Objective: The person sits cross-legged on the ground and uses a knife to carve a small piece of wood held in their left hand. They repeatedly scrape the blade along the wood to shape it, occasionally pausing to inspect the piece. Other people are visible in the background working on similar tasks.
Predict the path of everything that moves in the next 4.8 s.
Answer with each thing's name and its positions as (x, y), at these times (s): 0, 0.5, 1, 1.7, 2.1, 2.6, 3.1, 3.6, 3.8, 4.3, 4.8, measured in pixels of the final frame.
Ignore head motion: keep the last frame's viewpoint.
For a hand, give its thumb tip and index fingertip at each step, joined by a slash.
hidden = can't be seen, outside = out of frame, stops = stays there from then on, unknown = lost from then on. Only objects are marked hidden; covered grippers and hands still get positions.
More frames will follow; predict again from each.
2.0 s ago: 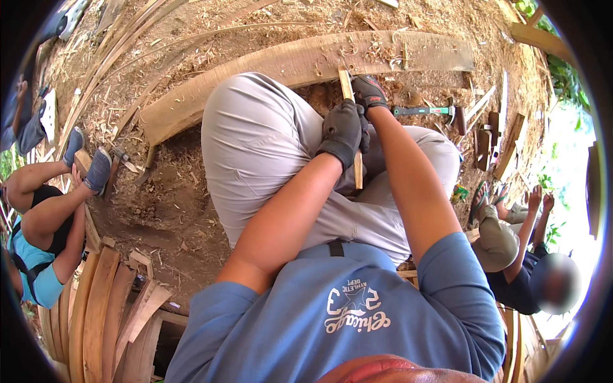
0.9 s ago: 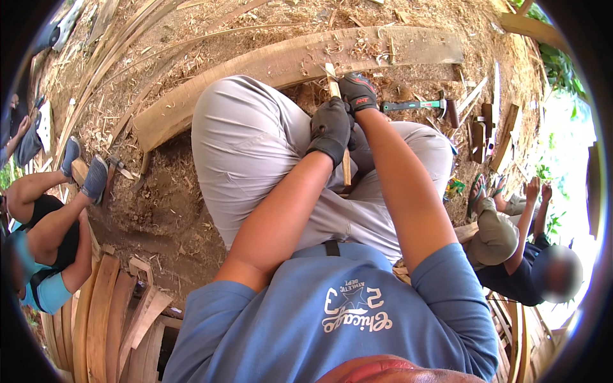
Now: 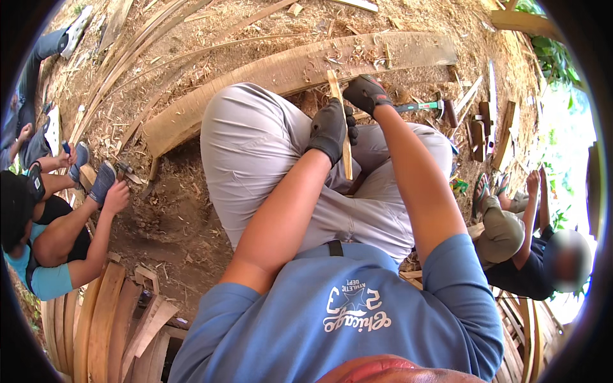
left hand: (335, 97)/(348, 110) (336, 98)/(348, 113) (337, 96)/(347, 112) (344, 102)/(349, 116) (349, 107)/(352, 125) (346, 101)/(348, 118) (342, 101)/(346, 120) (343, 98)/(350, 117) (344, 99)/(350, 117) (352, 100)/(353, 117) (353, 102)/(353, 119)
right hand: (348, 96)/(352, 93) (350, 99)/(352, 96) (345, 91)/(347, 88) (348, 95)/(350, 92) (347, 81)/(350, 83) (350, 101)/(353, 97) (345, 93)/(348, 92) (361, 93)/(362, 92) stops

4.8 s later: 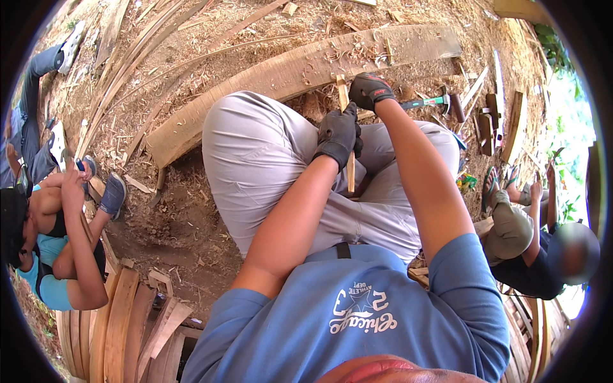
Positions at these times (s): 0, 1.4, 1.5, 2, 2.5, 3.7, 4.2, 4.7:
thin wooden stick: (349, 132) (344, 132) (343, 130) (352, 120) (346, 120) (332, 112) (360, 126) (360, 127)
wooden-handled carving knife: (351, 81) (355, 90) (382, 99) (449, 153) (438, 156) stops
left hand: (353, 103)/(354, 121) (343, 98)/(350, 120) (340, 98)/(349, 119) (353, 100)/(364, 114) (340, 101)/(358, 111) (327, 102)/(327, 92) (355, 115)/(362, 111) (355, 113)/(361, 110)
right hand: (357, 93)/(357, 88) (356, 95)/(356, 93) (364, 86)/(359, 81) (442, 132)/(444, 146) (434, 135)/(437, 147) stops

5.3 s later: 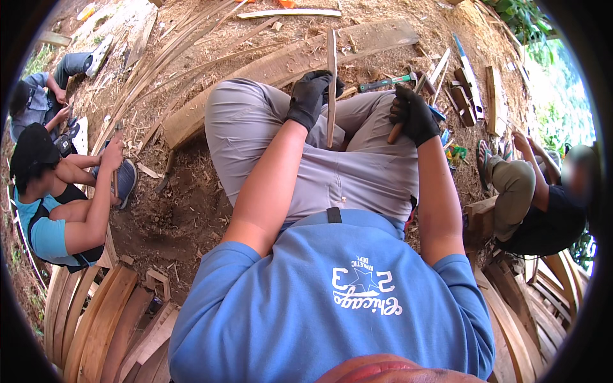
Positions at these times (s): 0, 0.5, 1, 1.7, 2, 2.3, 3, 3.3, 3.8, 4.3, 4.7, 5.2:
thin wooden stick: (332, 87) (332, 88) (332, 88) (332, 88) (332, 88) (331, 88) (331, 89) (331, 91) (299, 86) (305, 91) stops
wooden-handled carving knife: (407, 108) (408, 108) (408, 108) (407, 109) (407, 108) (407, 109) (408, 105) (368, 79) (341, 92) (336, 77) (334, 76) (326, 73)
right hand: (401, 90)/(400, 93) (401, 89)/(403, 96) (401, 90)/(401, 95) (399, 90)/(405, 97) (399, 90)/(405, 96) (400, 90)/(399, 93) (400, 85)/(402, 91) (358, 62)/(348, 62) (320, 76)/(322, 84) (327, 76)/(330, 79) stops

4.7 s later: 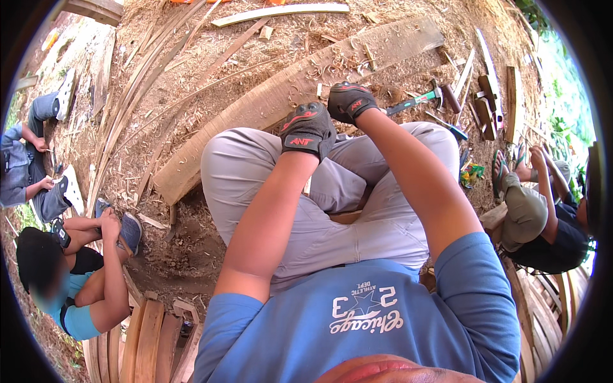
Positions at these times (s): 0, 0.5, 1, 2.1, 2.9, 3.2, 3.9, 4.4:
thin wooden stick: (312, 137) (312, 136) (308, 137) (297, 129) (292, 126) (292, 126) (297, 145) (307, 145)
wooden-handled carving knife: (347, 100) (335, 92) (331, 102) hidden (346, 100) (323, 102) (311, 118) hidden
left hand: (325, 122)/(317, 119) (324, 118)/(316, 114) (318, 120)/(309, 118) (310, 113)/(304, 122) (317, 112)/(311, 115) (315, 117)/(306, 121) (300, 157)/(283, 152) (307, 145)/(293, 138)
right hand: (337, 105)/(340, 103) (340, 98)/(342, 97) (328, 104)/(331, 103) (329, 104)/(331, 100) (337, 110)/(344, 110) (328, 111)/(332, 110) (312, 131)/(312, 129) (315, 134)/(312, 132)

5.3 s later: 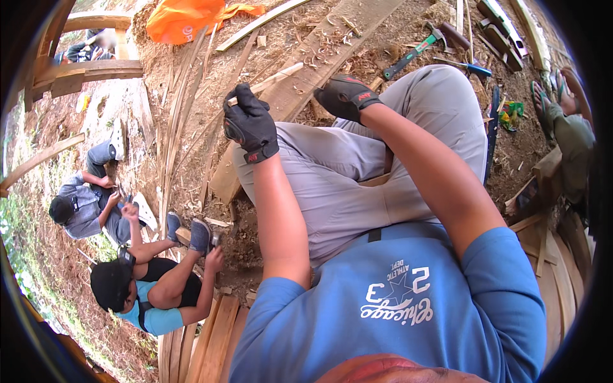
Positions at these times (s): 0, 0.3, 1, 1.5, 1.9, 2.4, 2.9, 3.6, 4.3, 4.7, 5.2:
thin wooden stick: (265, 83) (274, 85) (279, 90) (275, 91) (283, 88) (286, 89) (280, 88) (292, 97) (288, 80) (285, 68) (283, 74)
wooden-handled carving knife: hidden (292, 89) (297, 85) (288, 88) (297, 83) (308, 78) (297, 82) (311, 91) hidden hidden (305, 91)
left hand: (240, 88)/(249, 90) (262, 84)/(265, 94) (271, 91)/(272, 100) (264, 93)/(268, 100) (273, 93)/(272, 100) (278, 94)/(273, 103) (270, 90)/(270, 100) (286, 98)/(279, 105) (273, 50)/(294, 60) (252, 46)/(271, 69) (252, 73)/(270, 92)
right hand: (325, 97)/(326, 98) (302, 95)/(305, 96) (306, 90)/(312, 88) (297, 90)/(303, 91) (316, 76)/(321, 75) (317, 81)/(320, 81) (308, 88)/(313, 88) (319, 97)/(323, 96) (327, 81)/(333, 81) (315, 84)/(318, 83) (316, 95)/(318, 93)

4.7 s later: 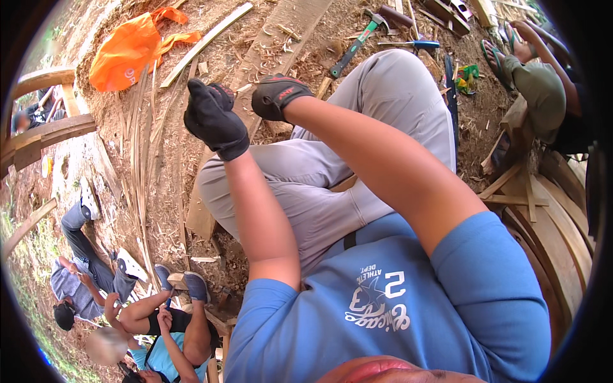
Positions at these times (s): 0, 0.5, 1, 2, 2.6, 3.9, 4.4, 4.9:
thin wooden stick: (227, 98) (227, 103) (269, 110) (284, 108) (280, 107) (271, 108) (278, 106) (271, 109)
wooden-handled carving knife: hidden (255, 112) (286, 102) (295, 93) (292, 84) (284, 83) (281, 81) (283, 86)
left hand: (189, 83)/(214, 102) (196, 110)/(219, 125) (307, 102)/(302, 106) (316, 102)/(306, 111) (307, 95)/(299, 105) (302, 95)/(290, 108) (308, 96)/(298, 109) (299, 95)/(288, 106)
right hand: (262, 102)/(266, 100) (266, 113)/(268, 110) (298, 106)/(294, 102) (297, 99)/(299, 94) (302, 93)/(304, 89) (294, 91)/(293, 85) (281, 79)/(287, 75) (288, 87)/(289, 82)

